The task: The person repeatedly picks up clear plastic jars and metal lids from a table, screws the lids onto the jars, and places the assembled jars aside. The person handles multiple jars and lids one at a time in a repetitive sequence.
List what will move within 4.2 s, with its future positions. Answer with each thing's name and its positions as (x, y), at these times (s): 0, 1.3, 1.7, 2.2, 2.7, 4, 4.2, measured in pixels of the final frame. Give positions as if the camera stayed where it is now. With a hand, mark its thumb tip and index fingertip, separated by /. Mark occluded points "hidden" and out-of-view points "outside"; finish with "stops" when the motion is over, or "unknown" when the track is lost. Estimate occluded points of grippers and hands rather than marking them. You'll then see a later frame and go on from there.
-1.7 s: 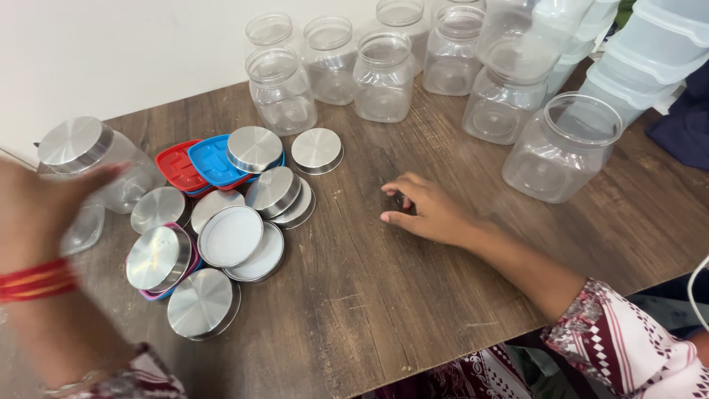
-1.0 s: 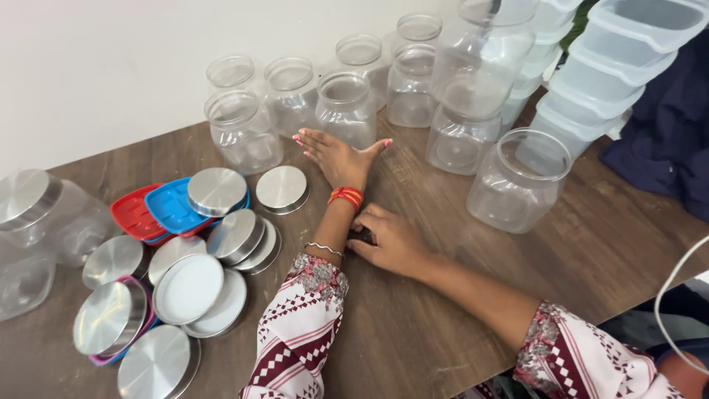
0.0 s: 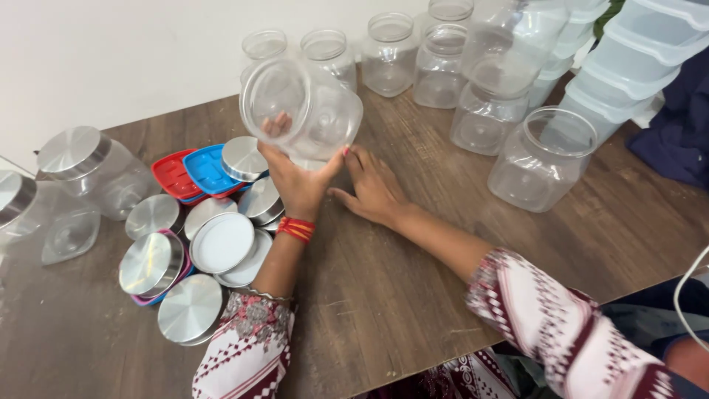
clear plastic jar: (304, 113) (361, 160) (360, 168) (357, 170) stops
round silver metal lid: hidden (412, 142) (403, 148) (400, 149) (404, 157) stops
left hand: (346, 146)/(269, 115) (364, 189)/(310, 133) (347, 177)/(320, 137) (343, 175)/(319, 138) (344, 176)/(322, 139) stops
right hand: (335, 190)/(345, 153) (424, 144)/(416, 134) (417, 152)/(409, 136) (412, 150)/(412, 137) (413, 158)/(408, 137) (428, 147)/(422, 124) (415, 166)/(412, 123)

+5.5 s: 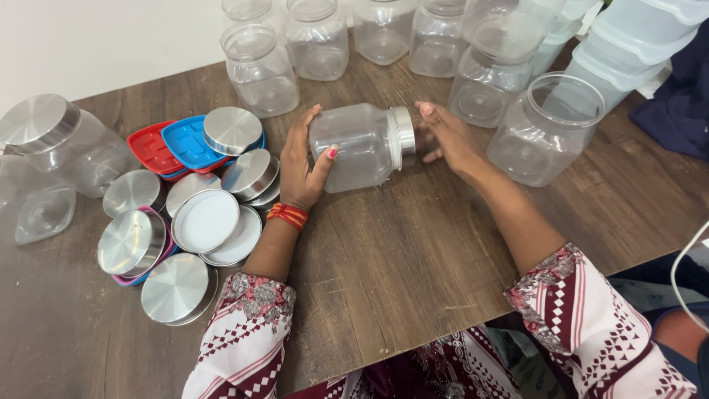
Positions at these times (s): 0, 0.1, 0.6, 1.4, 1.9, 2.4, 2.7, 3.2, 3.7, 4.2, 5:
clear plastic jar: (354, 146) (354, 145) (354, 147) (362, 142) (355, 141) (359, 139) (410, 173) (356, 136) (367, 145) (363, 134) (266, 80)
round silver metal lid: (403, 136) (402, 134) (404, 139) (423, 140) (414, 142) (427, 150) (424, 144) (419, 135) (423, 136) (410, 136) (285, 45)
left hand: (335, 148)/(316, 107) (334, 146)/(315, 106) (332, 145)/(316, 105) (363, 190)/(334, 103) (323, 116)/(323, 93) (329, 101)/(331, 74) (446, 234)/(475, 157) (320, 91)/(331, 92) (322, 105)/(339, 110) (364, 142)/(317, 100) (305, 129)/(206, 43)
right hand: (423, 110)/(414, 105) (420, 120)/(412, 94) (416, 119)/(405, 117) (439, 101)/(397, 119) (421, 159)/(422, 78) (407, 192)/(427, 100) (466, 114)/(405, 93) (406, 179)/(424, 87) (410, 151)/(416, 98) (414, 115)/(402, 98) (421, 124)/(398, 110)

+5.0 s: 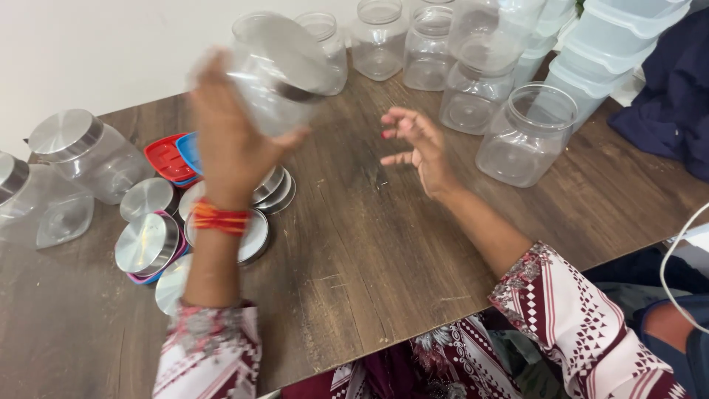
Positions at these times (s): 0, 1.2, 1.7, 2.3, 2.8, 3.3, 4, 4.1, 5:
clear plastic jar: (271, 84) (71, 290) stops
round silver metal lid: (287, 54) hidden hidden hidden hidden (2, 269) (2, 269) (2, 269) hidden
clear plastic jar: (494, 29) (494, 29) (494, 29) outside (352, 110) (358, 116) (359, 112) (361, 98) (366, 130)
round silver metal lid: (269, 185) (269, 185) (269, 185) (269, 185) (269, 185) (249, 179) (262, 146) (297, 118) (385, 105)
right hand: (408, 123)/(389, 113) (349, 186)/(349, 182) (352, 191)/(350, 179) (351, 202)/(348, 180) (340, 214)/(343, 208) (250, 209)/(256, 151) (268, 183)/(270, 126) (301, 163)/(313, 105) (382, 140)/(408, 94)

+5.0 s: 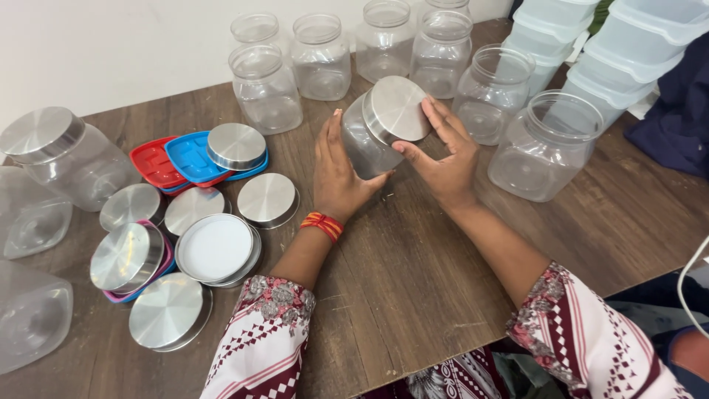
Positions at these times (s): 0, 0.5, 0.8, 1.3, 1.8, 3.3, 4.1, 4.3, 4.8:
clear plastic jar: (376, 135) (371, 129) (367, 128) (369, 126) (380, 137) (362, 147) stops
round silver metal lid: (397, 109) (387, 102) (381, 99) (392, 102) (420, 133) (408, 134) (409, 134) (408, 136) (405, 130)
left hand: (389, 174)/(334, 110) (388, 171)/(330, 109) (386, 167)/(324, 107) (378, 165)/(335, 100) (383, 183)/(374, 114) (356, 146)/(329, 123) (355, 146)/(330, 123) (355, 146)/(330, 122) (350, 144)/(330, 124)
right hand: (394, 146)/(424, 96) (393, 144)/(419, 92) (388, 137)/(410, 90) (386, 137)/(416, 86) (400, 153)/(416, 88) (405, 152)/(412, 97) (414, 159)/(414, 97) (413, 161)/(412, 101) (418, 149)/(425, 94)

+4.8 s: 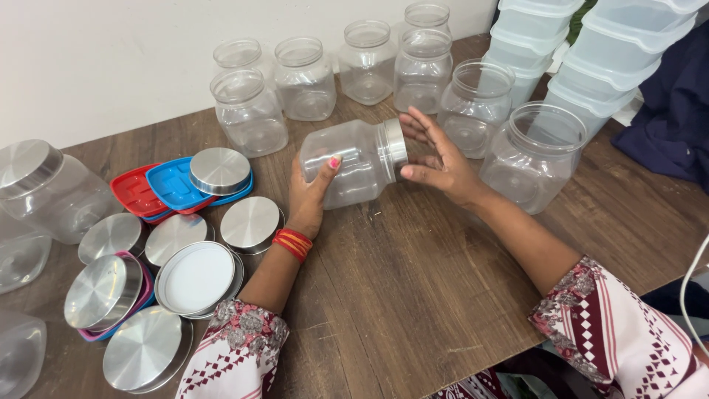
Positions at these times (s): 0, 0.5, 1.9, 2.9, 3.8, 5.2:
round silver metal lid: (393, 147) (409, 164) (386, 141) (397, 162) (412, 161) (401, 168)
left hand: (337, 163)/(317, 144) (342, 166)/(317, 143) (320, 163)/(310, 149) (332, 166)/(319, 145) (365, 198)/(306, 134) (317, 157)/(336, 153)
right hand: (406, 166)/(411, 111) (433, 131)/(430, 118) (397, 168)/(400, 128) (389, 180)/(396, 128) (410, 155)/(403, 131) (388, 216)/(398, 139)

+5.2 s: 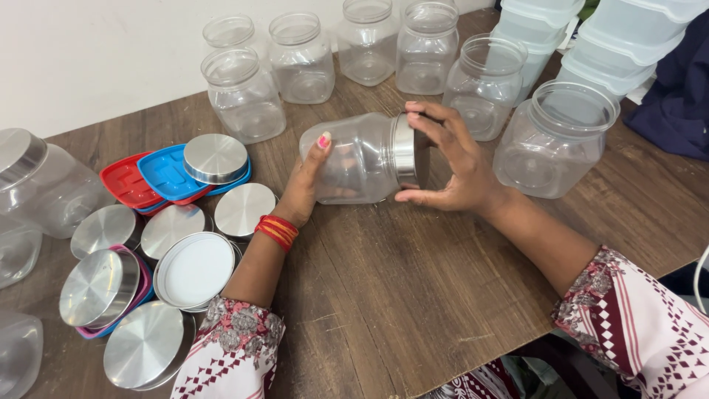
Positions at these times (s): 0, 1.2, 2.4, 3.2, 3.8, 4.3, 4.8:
clear plastic jar: (351, 158) (356, 157) (362, 136) (364, 142) (359, 150) (358, 154) (362, 148)
round silver metal lid: (410, 151) (413, 144) (431, 138) (422, 156) (425, 147) (422, 150) (424, 153)
left hand: (319, 140)/(338, 136) (334, 142)/(335, 131) (316, 112)/(301, 84) (361, 213)/(323, 56) (334, 135)/(292, 94) (346, 171)/(306, 85) (351, 220)/(338, 75)
right hand: (396, 202)/(408, 119) (402, 177)/(415, 104) (419, 153)/(424, 94) (436, 124)/(398, 130) (423, 153)/(413, 108) (428, 148)/(410, 114) (436, 135)/(404, 123)

